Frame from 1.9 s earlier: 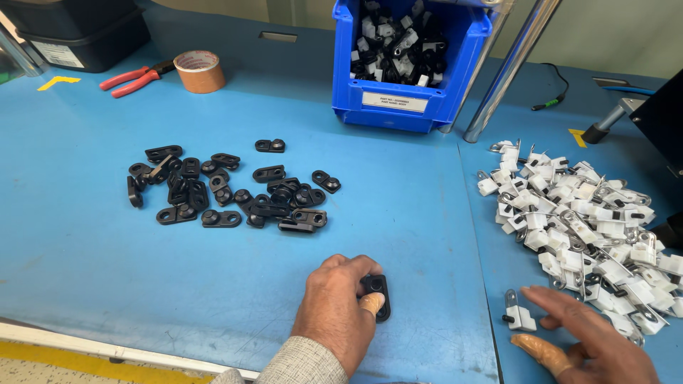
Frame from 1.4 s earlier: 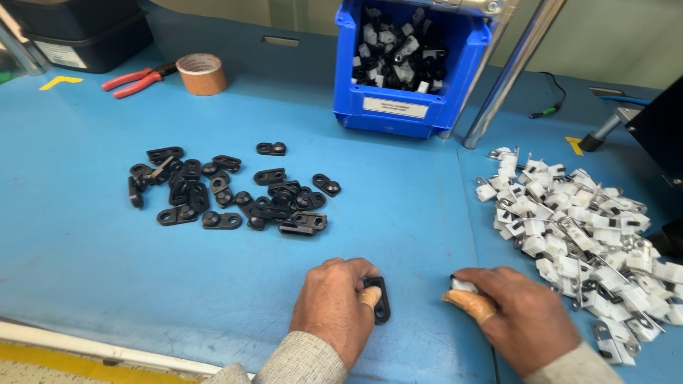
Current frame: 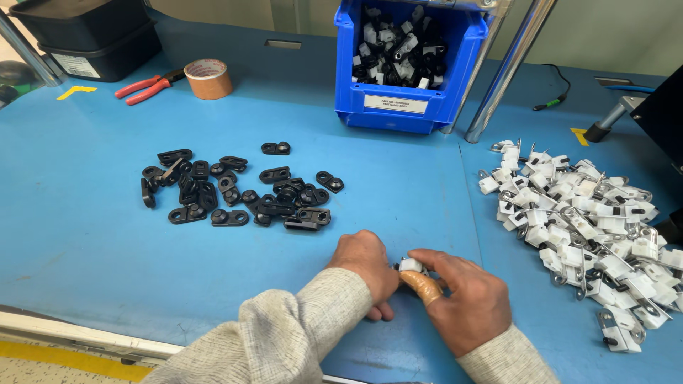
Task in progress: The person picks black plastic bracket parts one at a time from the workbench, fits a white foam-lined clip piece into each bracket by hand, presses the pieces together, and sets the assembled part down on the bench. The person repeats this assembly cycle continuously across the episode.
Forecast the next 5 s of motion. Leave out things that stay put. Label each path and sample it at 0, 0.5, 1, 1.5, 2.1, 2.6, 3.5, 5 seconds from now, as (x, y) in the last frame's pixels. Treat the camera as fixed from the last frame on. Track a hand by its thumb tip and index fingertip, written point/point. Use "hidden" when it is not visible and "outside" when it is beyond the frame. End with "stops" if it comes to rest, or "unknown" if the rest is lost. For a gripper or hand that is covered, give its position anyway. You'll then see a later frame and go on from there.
black plastic bracket: (398, 271) (388, 276) (403, 279) (400, 273) (392, 256) (395, 264) (394, 271) (386, 274)
white clip with metal tab: (411, 266) (400, 271) (404, 256) (404, 255) (402, 249) (404, 257) (399, 260) (390, 264)
left hand: (390, 278)/(384, 284) (385, 259)/(386, 270) (394, 255)/(381, 262) (400, 265)/(392, 280) (403, 269)/(389, 244) (413, 286)/(393, 254) (396, 271)/(392, 289) (391, 282)/(369, 289)
right hand: (420, 281)/(415, 249) (410, 278)/(400, 256) (404, 268)/(400, 236) (409, 259)/(399, 245) (410, 261)/(403, 230) (411, 259)/(406, 250) (413, 267)/(400, 244) (393, 267)/(389, 245)

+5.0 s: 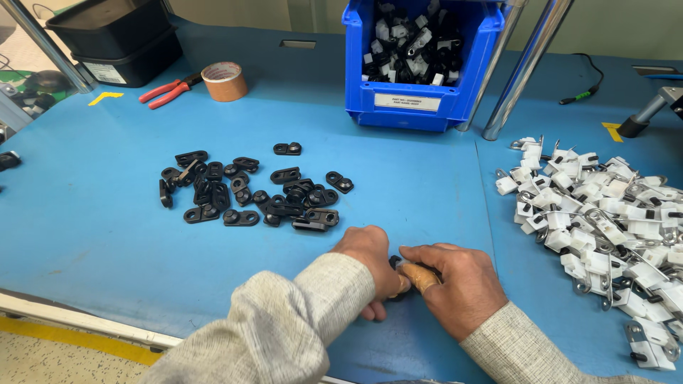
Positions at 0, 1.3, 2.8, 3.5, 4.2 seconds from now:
white clip with metal tab: (402, 266) (408, 262) (393, 272) (388, 267) (409, 260)
left hand: (403, 284)/(381, 291) (401, 285)/(396, 257) (405, 286)/(396, 255) (401, 284)/(383, 260) (405, 267)/(399, 262)
right hand: (406, 269)/(402, 246) (412, 267)/(410, 252) (426, 295)/(415, 267) (415, 283)/(406, 275) (427, 253)/(422, 258)

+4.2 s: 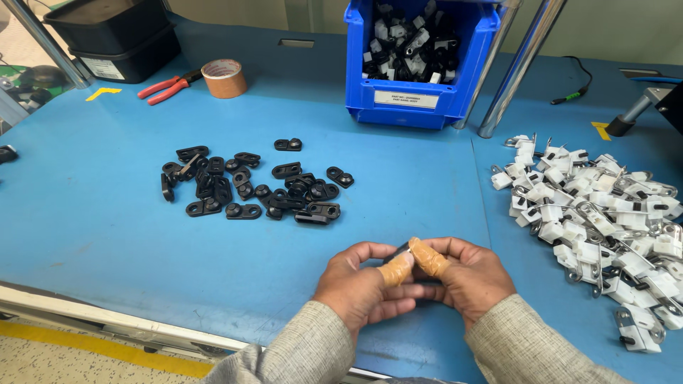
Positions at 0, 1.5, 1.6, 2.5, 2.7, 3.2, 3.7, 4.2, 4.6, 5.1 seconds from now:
white clip with metal tab: (407, 255) (401, 248) (401, 246) (407, 255) (408, 262) (413, 271) (410, 266) (408, 264) (406, 263) (400, 254)
left hand: (404, 261)/(397, 257) (397, 250)/(403, 262) (396, 253)/(404, 260) (409, 264)/(402, 269) (410, 266)/(403, 272) (417, 276)/(405, 278) (412, 270)/(403, 275) (412, 273)/(402, 276) (411, 267)/(402, 273) (403, 259)/(397, 266)
right hand: (424, 248)/(419, 254) (421, 253)/(411, 256) (415, 251)/(412, 260) (444, 259)/(427, 250) (424, 241)/(416, 255) (432, 249)/(422, 258) (422, 245)/(416, 258) (429, 254)/(420, 250) (422, 255)/(417, 256) (419, 281)/(411, 251)

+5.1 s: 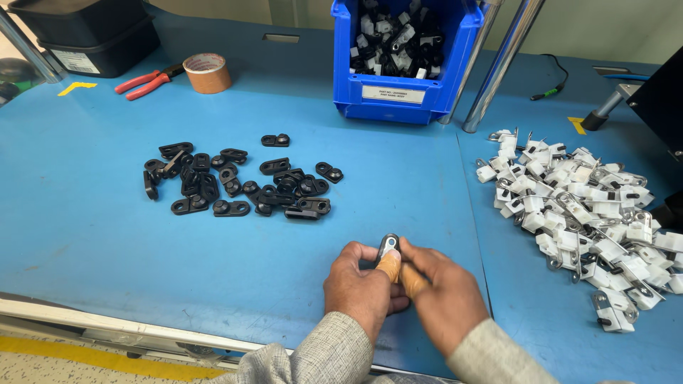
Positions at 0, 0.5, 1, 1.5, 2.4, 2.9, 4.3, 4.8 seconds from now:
black plastic bracket: (388, 251) (401, 256) (401, 255) (409, 126) hidden hidden hidden hidden
white clip with metal tab: (390, 249) (401, 255) (404, 259) (401, 126) hidden hidden hidden hidden
black plastic bracket: (301, 213) (301, 213) (301, 213) (301, 213) (301, 213) (295, 225) (362, 246) (398, 263)
white clip with metal tab: hidden hidden hidden hidden (646, 327) (440, 261) (432, 247) (407, 248)
left hand: (393, 253)/(387, 260) (394, 262)/(393, 263) (407, 278)/(392, 254) (372, 284)/(366, 265) (302, 238)/(288, 215) (291, 231)/(277, 210) (363, 248)/(350, 239) (393, 265)/(371, 264)
right hand: (408, 274)/(400, 245) (417, 266)/(409, 230) (421, 255)/(412, 243) (422, 145)/(423, 115) (661, 341)/(662, 300) (451, 265)/(450, 246) (431, 255)/(441, 235) (408, 260)/(413, 235)

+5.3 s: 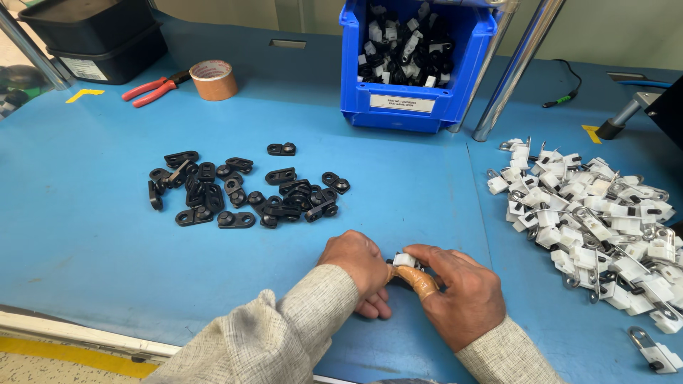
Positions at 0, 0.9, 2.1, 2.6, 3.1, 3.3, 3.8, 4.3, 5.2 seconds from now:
black plastic bracket: (391, 268) (392, 267) (392, 263) (382, 261) (392, 273) (394, 272) (392, 270) (388, 271) (398, 248)
white clip with metal tab: (404, 260) (397, 256) (397, 250) (384, 256) (390, 272) (393, 269) (389, 270) (387, 270) (398, 242)
left hand: (388, 267)/(385, 274) (406, 275)/(379, 285) (386, 267)/(387, 251) (391, 273)/(376, 250) (399, 288)/(392, 252) (400, 285)/(391, 256) (394, 287)/(391, 258) (402, 286)/(384, 264) (392, 261)/(396, 254)
right hand: (415, 276)/(410, 249) (400, 264)/(396, 242) (404, 255)/(398, 236) (411, 249)/(402, 250) (407, 266)/(406, 269) (415, 270)/(401, 262) (414, 284)/(404, 277) (408, 277)/(401, 274) (415, 253)/(405, 250)

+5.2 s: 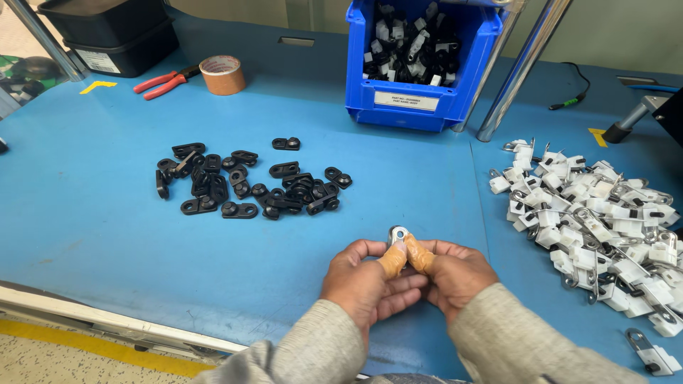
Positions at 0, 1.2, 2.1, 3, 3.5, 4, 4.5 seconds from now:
black plastic bracket: (398, 244) (390, 253) (396, 275) (386, 267) (381, 256) (380, 251) (372, 255)
white clip with metal tab: (399, 240) (391, 251) (398, 276) (390, 267) (383, 254) (381, 247) (370, 248)
left hand: (392, 257)/(397, 252) (387, 259)/(389, 262) (402, 283)/(389, 279) (394, 273)/(386, 276) (382, 260)/(379, 266) (386, 255)/(380, 262) (370, 253)/(372, 264)
right hand: (416, 252)/(406, 248) (414, 247)/(403, 250) (414, 247)/(405, 257) (404, 257)/(399, 257) (408, 238)/(401, 254) (408, 251)/(391, 246) (405, 301)/(386, 281)

